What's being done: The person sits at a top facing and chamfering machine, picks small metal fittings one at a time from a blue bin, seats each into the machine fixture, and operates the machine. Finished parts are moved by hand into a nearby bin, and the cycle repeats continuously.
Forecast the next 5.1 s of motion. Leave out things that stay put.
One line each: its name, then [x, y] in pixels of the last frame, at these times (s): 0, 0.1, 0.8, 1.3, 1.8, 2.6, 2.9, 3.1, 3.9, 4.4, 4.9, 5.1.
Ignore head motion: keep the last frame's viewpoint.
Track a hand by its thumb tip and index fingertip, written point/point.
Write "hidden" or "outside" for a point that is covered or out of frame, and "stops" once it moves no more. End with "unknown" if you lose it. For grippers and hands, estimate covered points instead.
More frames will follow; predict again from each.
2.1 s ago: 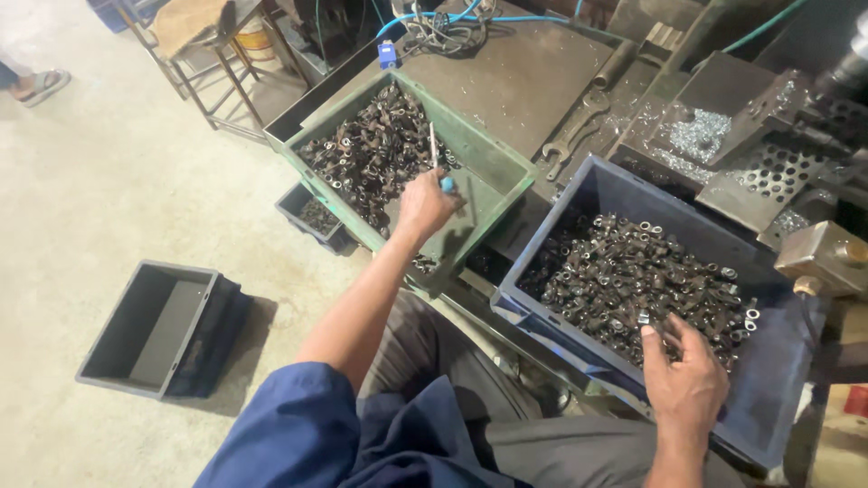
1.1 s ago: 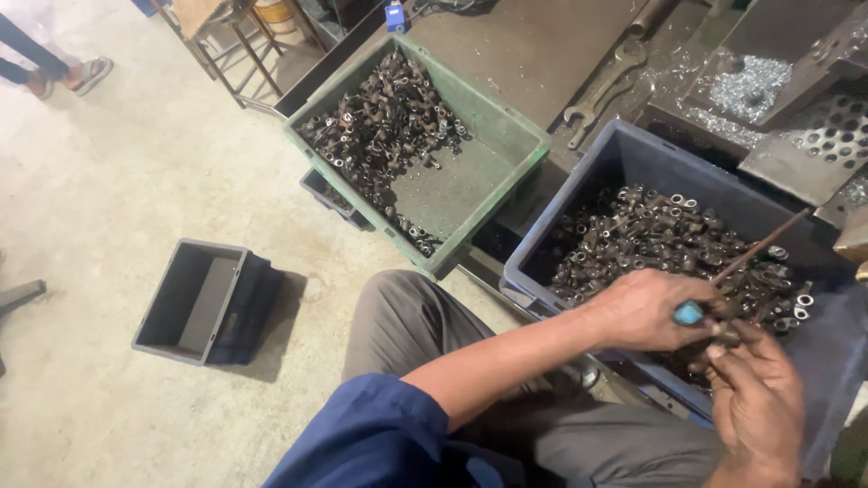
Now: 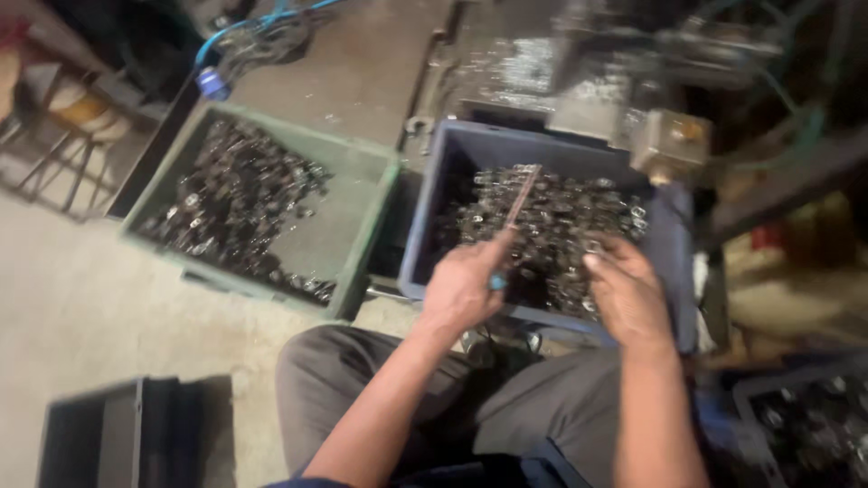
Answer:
screwdriver with blue handle: [511, 226] [504, 225] [509, 74] [548, 23] [461, 181] [475, 186] [475, 185] [474, 186] [367, 175] [250, 187] [242, 185] [240, 187]
small metal fitting: [594, 249] [595, 256] [595, 250] [592, 254] [593, 247] [621, 35] [609, 31] stops
small metal fitting: hidden hidden [615, 35] [613, 37] [562, 161] hidden hidden hidden hidden hidden hidden hidden
left hand: [494, 282]/[509, 233] [490, 275]/[499, 228] [514, 95]/[525, 67] [552, 40]/[552, 15] [461, 190]/[461, 177] [473, 191]/[479, 173] [475, 190]/[479, 174] [473, 190]/[478, 172] [385, 172]/[379, 161] [254, 213]/[249, 219] [238, 212]/[240, 216] [241, 209]/[237, 222]
right hand: [589, 259]/[591, 236] [584, 264]/[584, 240] [581, 258]/[581, 251] [572, 261]/[570, 254] [589, 259]/[584, 248] [623, 36]/[626, 42] [610, 45]/[616, 34] [633, 110]/[663, 77] [513, 278]/[511, 259] [503, 282]/[511, 261] stops

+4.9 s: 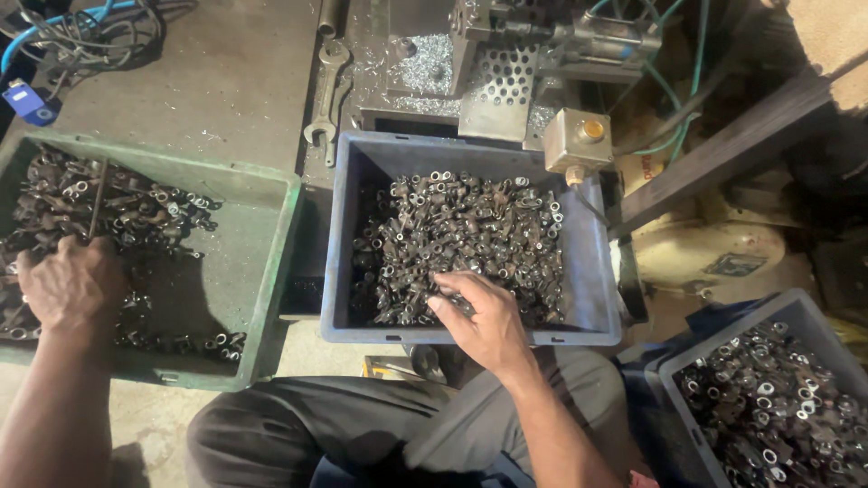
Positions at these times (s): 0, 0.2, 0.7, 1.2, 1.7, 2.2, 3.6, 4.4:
screwdriver with blue handle: [95, 224] [92, 226] [112, 244] [115, 235] [402, 249] [401, 178] [345, 134] [387, 177]
small metal fitting: hidden hidden hidden hidden [432, 271] [477, 258] [469, 260] [508, 38]
left hand: [95, 258]/[99, 262] [99, 253]/[96, 270] [125, 258]/[112, 262] [162, 261]/[148, 259] [425, 277]/[423, 249] [419, 213]/[406, 167] [369, 152]/[373, 136] [385, 190]/[380, 172]
right hand: [434, 301]/[437, 276] [436, 302]/[439, 277] [435, 300]/[438, 275] [434, 298]/[435, 274] [440, 299]/[436, 261] [462, 263]/[453, 242] [462, 256]/[458, 253] [509, 61]/[516, 61]

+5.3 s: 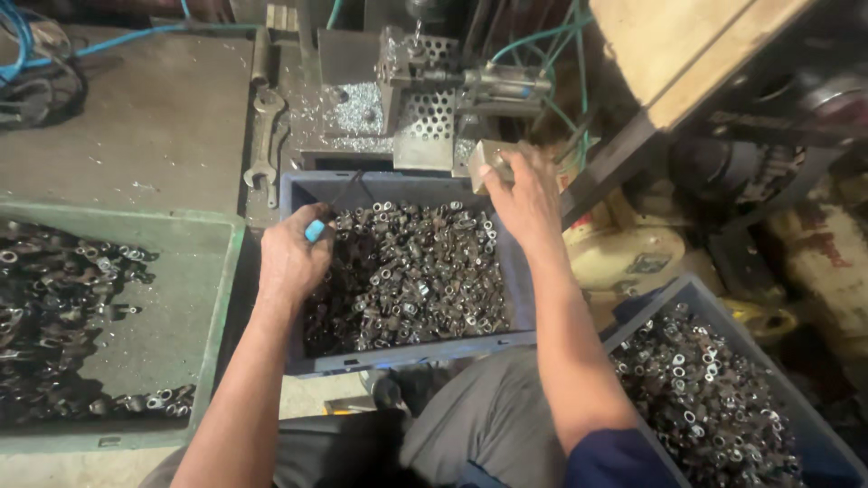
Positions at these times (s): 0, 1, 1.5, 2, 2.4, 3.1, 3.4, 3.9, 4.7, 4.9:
screwdriver with blue handle: [331, 209] [39, 308] [54, 299] [368, 243] [364, 243] [329, 266] [327, 291] [351, 97] [396, 91] [385, 73]
left hand: [330, 225]/[322, 208] [67, 341]/[61, 345] [125, 330]/[97, 329] [402, 285]/[396, 274] [391, 282]/[387, 272] [327, 308]/[322, 268] [335, 294]/[333, 272] [341, 103]/[352, 88] [366, 85]/[368, 85] [368, 87]/[369, 74]
right hand: [484, 170]/[506, 149] [384, 318]/[391, 287] [385, 317]/[391, 286] [397, 303]/[392, 278] [397, 303]/[392, 282] [406, 294]/[399, 284] [406, 294]/[399, 285] [394, 304]/[389, 294] [384, 310]/[380, 300] [388, 311]/[384, 299]

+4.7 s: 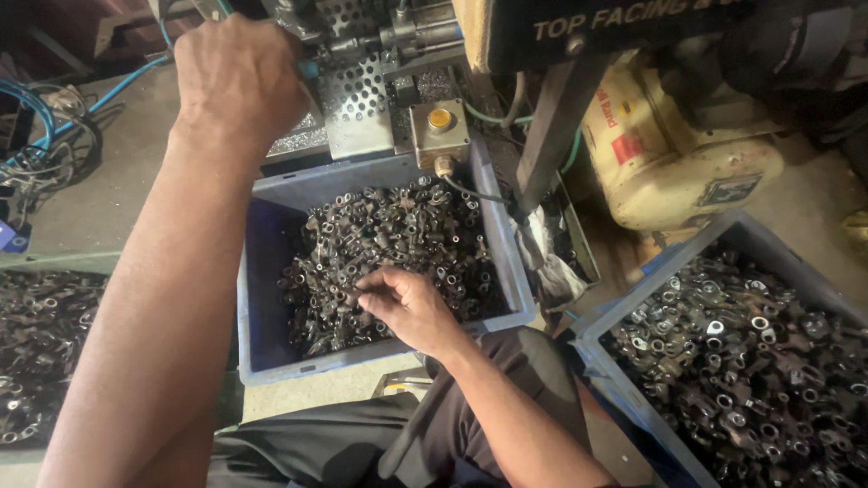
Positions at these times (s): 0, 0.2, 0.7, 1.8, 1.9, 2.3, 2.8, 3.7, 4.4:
screwdriver with blue handle: [312, 68] [298, 51] [289, 232] [300, 227] [299, 232] [300, 226] [136, 314] hidden hidden
small metal fitting: [364, 290] [362, 292] [364, 276] [350, 46] [333, 45] stops
left hand: [273, 73]/[279, 71] [282, 73]/[282, 57] [291, 239]/[288, 223] [298, 240]/[297, 221] [301, 239]/[301, 219] [300, 235]/[299, 215] [142, 313]/[133, 300] [140, 363]/[138, 366] [147, 353]/[139, 356]
right hand: [362, 302]/[359, 291] [365, 302]/[360, 290] [388, 274]/[380, 268] [373, 54]/[375, 39] [377, 84]/[381, 59] [450, 120]/[470, 105] [407, 283]/[419, 248] [410, 288]/[419, 261] [407, 293]/[416, 264]

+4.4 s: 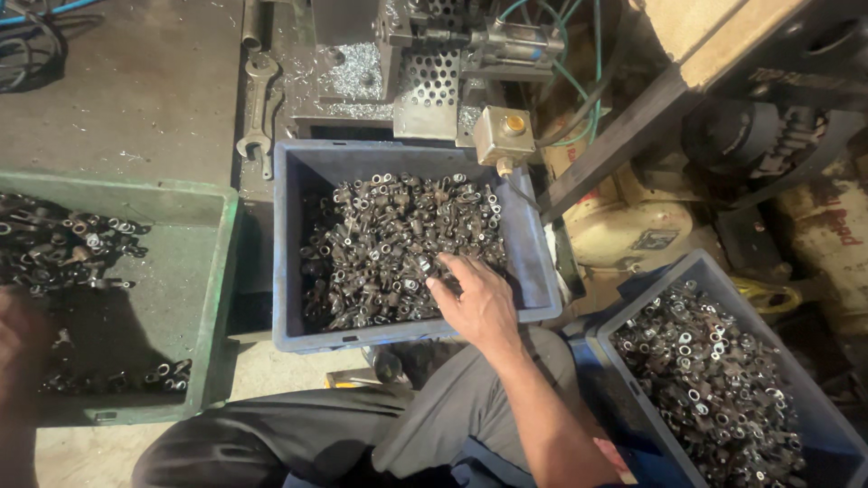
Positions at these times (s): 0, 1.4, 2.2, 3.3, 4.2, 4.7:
screwdriver with blue handle: hidden [395, 211] [398, 45] [310, 199] [334, 211] [337, 202]
small metal fitting: hidden [451, 267] [444, 285] [451, 245] [436, 37] [428, 35]
left hand: [73, 315]/[60, 316] [400, 237]/[387, 207] [376, 35]/[371, 37] [319, 206]/[315, 192] [335, 216]/[332, 197] [332, 216]/[335, 194]
right hand: [433, 281]/[443, 256] [449, 260]/[444, 261] [434, 271]/[436, 276] [456, 254]/[447, 242] [440, 42]/[442, 42] [496, 121]/[508, 100]

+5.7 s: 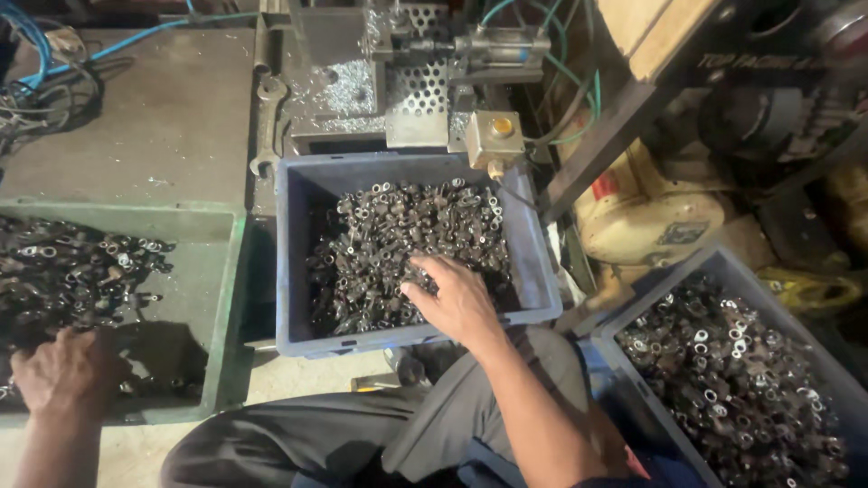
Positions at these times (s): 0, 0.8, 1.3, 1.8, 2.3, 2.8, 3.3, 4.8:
screwdriver with blue handle: hidden [117, 350] [114, 336] [332, 242] [384, 222] [340, 86] [382, 61] [338, 212]
small metal fitting: hidden hidden hidden [377, 266] [421, 251] [414, 256] [413, 267] [425, 180]
left hand: [105, 356]/[99, 355] [106, 356]/[96, 367] [114, 356]/[92, 369] [367, 272]/[363, 261] [400, 260]/[403, 239] [332, 97]/[342, 77] [355, 64]/[365, 58] [339, 221]/[335, 204]
right hand: [405, 286]/[413, 258] [404, 288]/[412, 260] [402, 287]/[410, 259] [412, 283]/[409, 255] [421, 271]/[420, 251] [417, 268]/[416, 253] [406, 276]/[407, 266] [443, 188]/[436, 177]

